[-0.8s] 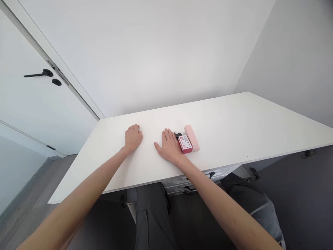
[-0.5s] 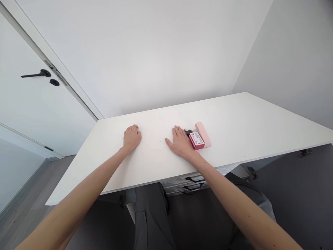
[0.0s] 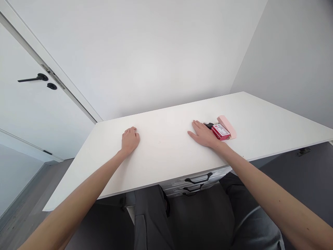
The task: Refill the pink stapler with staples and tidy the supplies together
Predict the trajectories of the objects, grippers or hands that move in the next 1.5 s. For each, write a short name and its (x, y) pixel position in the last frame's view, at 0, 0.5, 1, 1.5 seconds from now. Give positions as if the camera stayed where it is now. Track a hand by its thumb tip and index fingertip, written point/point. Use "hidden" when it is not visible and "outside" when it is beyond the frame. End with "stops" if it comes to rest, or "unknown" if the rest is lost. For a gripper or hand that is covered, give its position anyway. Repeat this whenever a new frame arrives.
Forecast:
pink stapler: (227, 126) (244, 123) stops
red and white staple box: (221, 131) (237, 129) stops
small black staple remover: (209, 126) (226, 122) stops
right hand: (188, 132)/(192, 123) (205, 126)/(208, 119) (207, 125)/(208, 120) (201, 129)/(203, 122)

